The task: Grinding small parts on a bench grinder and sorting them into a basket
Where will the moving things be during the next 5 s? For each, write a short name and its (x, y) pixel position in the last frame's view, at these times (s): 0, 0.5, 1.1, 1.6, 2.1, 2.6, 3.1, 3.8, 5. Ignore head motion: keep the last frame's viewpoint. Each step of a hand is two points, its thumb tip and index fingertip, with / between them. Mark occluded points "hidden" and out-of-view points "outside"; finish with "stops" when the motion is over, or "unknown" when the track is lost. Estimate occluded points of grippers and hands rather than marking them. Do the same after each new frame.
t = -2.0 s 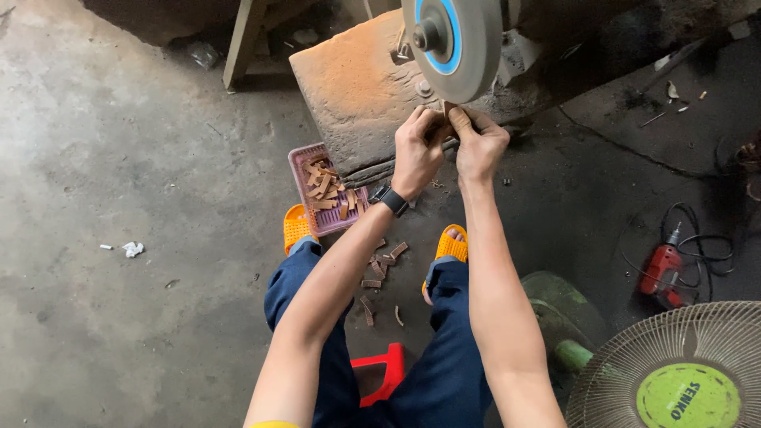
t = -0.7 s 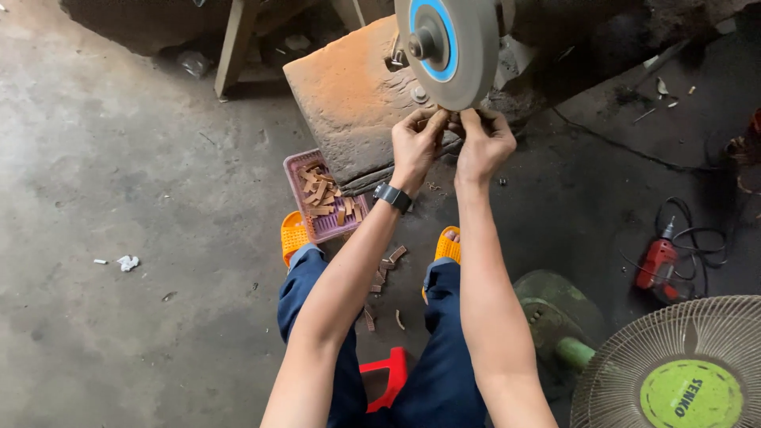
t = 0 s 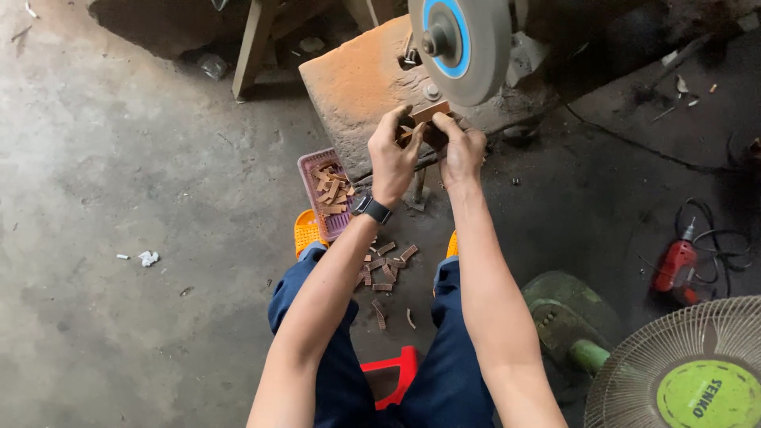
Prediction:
small curved brown strip: (430, 112) (460, 112) (457, 110) (441, 116) (442, 123) (457, 123) (443, 106) (456, 111) (453, 113)
small curved brown strip: (405, 134) (436, 125) (436, 121) (414, 138) (415, 150) hidden hidden (433, 125) (434, 126)
left hand: (419, 122)/(409, 106) (463, 114)/(454, 116) (459, 111)/(451, 113) (434, 130)/(423, 128) (439, 144)/(424, 139) (445, 126)/(443, 127) (441, 110)/(436, 117) (458, 112)/(448, 115) (457, 114)/(447, 115)
right hand: (436, 113)/(439, 114) (469, 115)/(465, 96) (461, 116)/(454, 97) (442, 136)/(438, 113) (439, 127)/(441, 126) (458, 131)/(467, 125) (460, 100)/(458, 109) (467, 113)/(461, 100) (462, 118)/(459, 96)

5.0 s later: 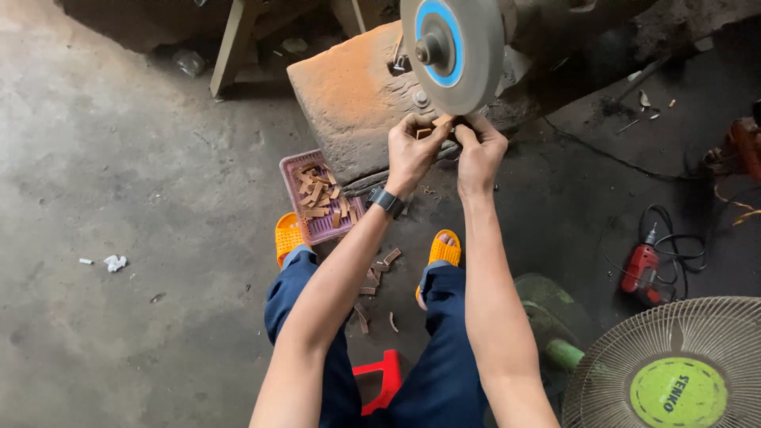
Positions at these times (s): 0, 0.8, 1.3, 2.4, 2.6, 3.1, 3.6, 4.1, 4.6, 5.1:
small curved brown strip: (444, 120) (468, 143) (483, 157) hidden hidden hidden hidden hidden hidden hidden
small curved brown strip: (423, 132) (439, 134) (449, 136) (443, 121) stops
left hand: (447, 121)/(437, 122) (414, 155)/(429, 187) (454, 147)/(447, 143) (448, 134)/(444, 133) (448, 133)/(443, 133) (455, 133)/(450, 133) stops
right hand: (452, 125)/(450, 104) (409, 200)/(407, 189) (458, 145)/(456, 141) (441, 115)/(438, 119) (443, 116)/(441, 118) (445, 116)/(444, 119) stops

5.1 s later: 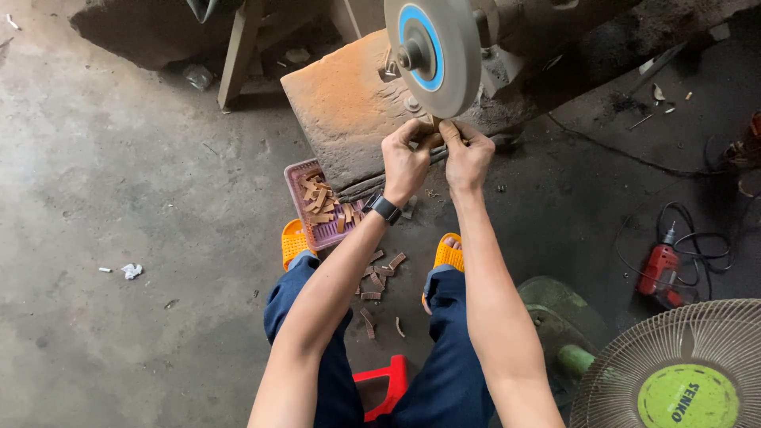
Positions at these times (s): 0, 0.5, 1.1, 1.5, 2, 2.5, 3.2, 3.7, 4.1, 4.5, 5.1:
small curved brown strip: hidden hidden (438, 152) (456, 146) (480, 137) (460, 166) hidden hidden hidden hidden (469, 155)
small curved brown strip: (436, 122) (434, 123) (411, 140) (423, 123) (442, 122) (405, 124) (421, 122) (421, 120) (425, 125) (413, 126) (429, 132)
left hand: (443, 135)/(439, 133) (440, 134)/(436, 133) (407, 151)/(403, 155) (416, 135)/(411, 128) (439, 123)/(437, 124) (392, 131)/(386, 121) (421, 130)/(410, 130) (428, 125)/(418, 127) (429, 130)/(420, 131) (410, 143)/(399, 141) (418, 136)/(417, 134)
right hand: (436, 117)/(436, 121) (434, 114)/(436, 118) (410, 137)/(412, 142) (432, 127)/(436, 130) (465, 117)/(464, 120) (411, 128)/(414, 133) (434, 132)/(427, 125) (437, 125)/(433, 115) (434, 130)/(431, 115) (413, 132)/(412, 128) (435, 140)/(442, 138)

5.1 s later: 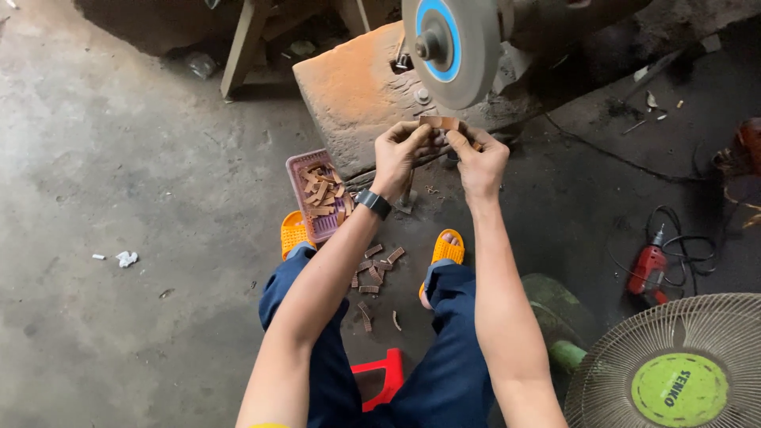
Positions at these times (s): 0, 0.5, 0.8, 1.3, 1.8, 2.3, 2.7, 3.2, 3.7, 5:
small curved brown strip: (477, 146) (474, 155) (472, 160) hidden hidden hidden hidden hidden (405, 195) hidden
small curved brown strip: (439, 122) (439, 107) (422, 106) (439, 116) (432, 117) (423, 114) (435, 116) (436, 117) hidden hidden
left hand: (429, 125)/(427, 124) (433, 108)/(430, 111) (416, 112)/(415, 114) (440, 122)/(428, 121) (431, 126)/(419, 126) (421, 125)/(412, 124) (439, 119)/(429, 119) (440, 122)/(428, 121) (358, 174)/(348, 162) (288, 199)/(282, 185)
right hand: (445, 130)/(452, 129) (457, 104)/(454, 111) (434, 109)/(432, 112) (454, 118)/(451, 118) (443, 121)/(435, 114) (431, 124)/(429, 107) (446, 117)/(446, 105) (444, 120)/(445, 105) (409, 166)/(404, 172) (371, 276)/(372, 275)

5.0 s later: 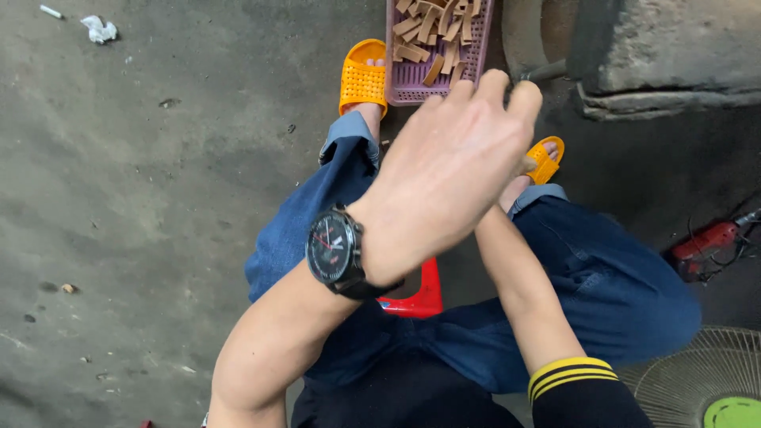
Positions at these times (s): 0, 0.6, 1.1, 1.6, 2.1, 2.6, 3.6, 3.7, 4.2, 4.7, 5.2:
bunch of curved brown strips: hidden hidden (487, 129) outside (474, 373) (474, 405) (511, 408) (517, 419) (531, 355) (566, 376) (556, 348)
small curved brown strip: hidden hidden hidden hidden hidden (547, 362) hidden hidden hidden hidden (635, 376)
left hand: (502, 145)/(510, 118) (511, 151)/(505, 108) (521, 173)/(489, 144) outside/(612, 426) (489, 350)/(487, 353) (509, 387)/(502, 372) (531, 411)/(539, 393) (539, 424)/(544, 402) (542, 332)/(540, 337) (597, 361)/(586, 356) (584, 316)/(579, 325)
right hand: (452, 183)/(452, 182) (452, 142)/(451, 140) (489, 151)/(512, 127) (682, 395)/(666, 379) (488, 352)/(509, 350) (556, 368)/(578, 366) (532, 408)/(530, 403) (541, 390)/(541, 387) outside (583, 394)/(618, 389) (619, 380)/(625, 377)

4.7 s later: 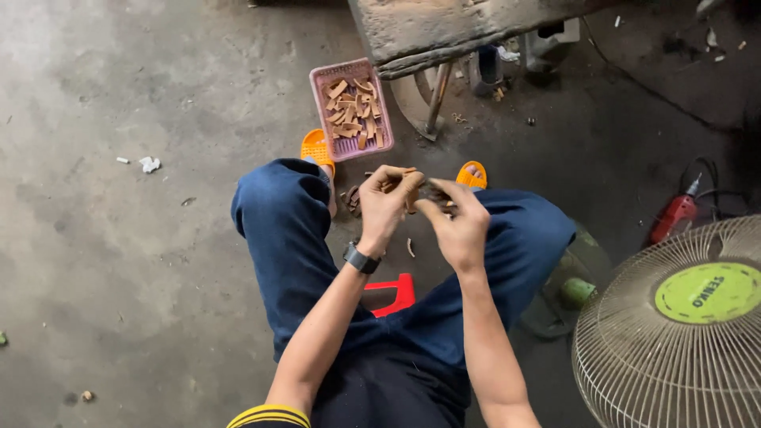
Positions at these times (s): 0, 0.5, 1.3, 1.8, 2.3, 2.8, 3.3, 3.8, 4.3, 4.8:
bunch of curved brown strips: (410, 196) (422, 205) (486, 33) (483, 7) stops
small curved brown strip: hidden (457, 183) (508, 10) outside outside stops
left hand: (419, 172)/(411, 172) (418, 164)/(428, 181) (508, 32)/(506, 17) outside outside outside outside outside outside outside
right hand: (420, 199)/(432, 179) (450, 191)/(453, 187) (506, 8)/(510, 14) outside outside outside outside outside outside outside

